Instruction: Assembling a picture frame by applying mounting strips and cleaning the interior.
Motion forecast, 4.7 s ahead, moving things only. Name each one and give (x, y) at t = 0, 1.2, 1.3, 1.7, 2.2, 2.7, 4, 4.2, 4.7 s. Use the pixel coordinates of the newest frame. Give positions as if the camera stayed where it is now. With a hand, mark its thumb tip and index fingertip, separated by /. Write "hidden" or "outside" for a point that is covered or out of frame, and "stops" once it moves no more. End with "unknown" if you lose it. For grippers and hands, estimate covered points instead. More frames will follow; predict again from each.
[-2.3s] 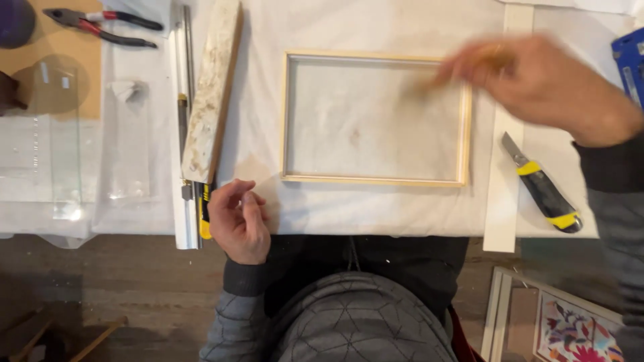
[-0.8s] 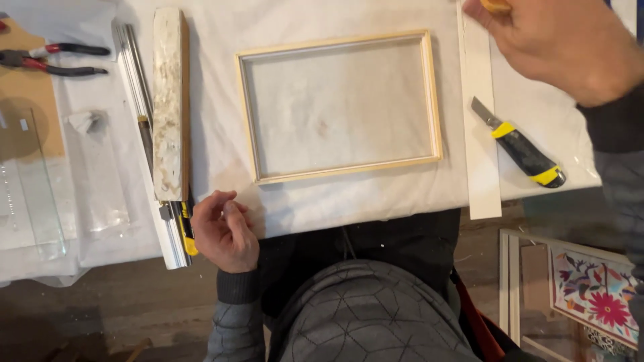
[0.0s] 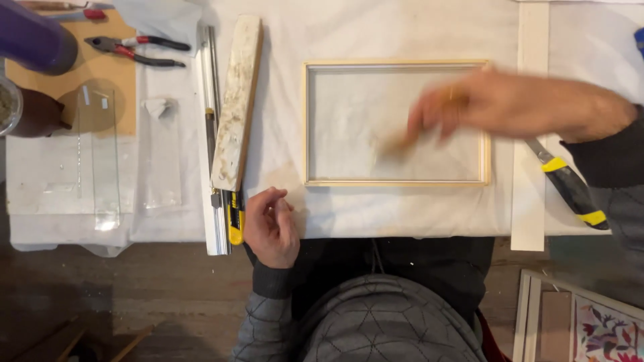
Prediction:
flat brush with wooden handle: (425, 124) (334, 68) (346, 31) (395, 95) (470, 100) (514, 116) outside stops
light wooden picture frame: (396, 123) (396, 123) (396, 123) (396, 123) (396, 123) (396, 123) (392, 133) (390, 133) (383, 116)
left hand: (278, 200)/(273, 188) (278, 199)/(273, 188) (279, 198)/(274, 188) (278, 199)/(274, 187) (276, 198)/(274, 187) (275, 198)/(274, 187) (313, 201)/(297, 182) (310, 197)/(295, 178) (308, 189)/(291, 163)
right hand: (426, 100)/(416, 104) (320, 98)/(315, 105) (323, 74)/(319, 73) (392, 92)/(385, 96) (480, 110)/(467, 116) (521, 111)/(510, 116) (461, 195)/(486, 165) (461, 202)/(487, 174) (455, 182)/(475, 153)

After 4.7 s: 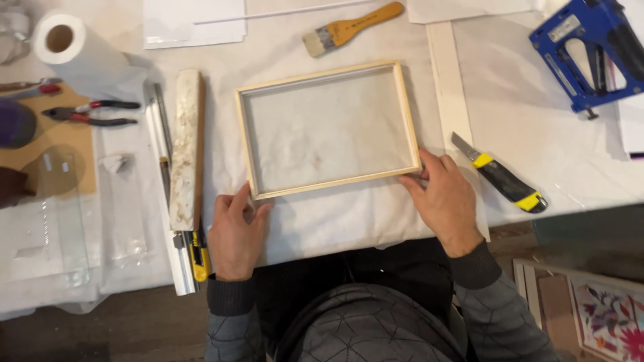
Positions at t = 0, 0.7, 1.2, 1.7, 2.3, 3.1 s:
light wooden picture frame: (328, 130) (324, 134) (335, 113) outside outside outside
left hand: (268, 206)/(248, 184) (259, 202)/(238, 179) (243, 202)/(224, 181) (256, 194)/(235, 178) (262, 194)/(238, 177) (263, 195)/(235, 172)
right hand: (402, 181)/(415, 152) (417, 169)/(411, 163) (426, 145)/(410, 142) outside outside outside

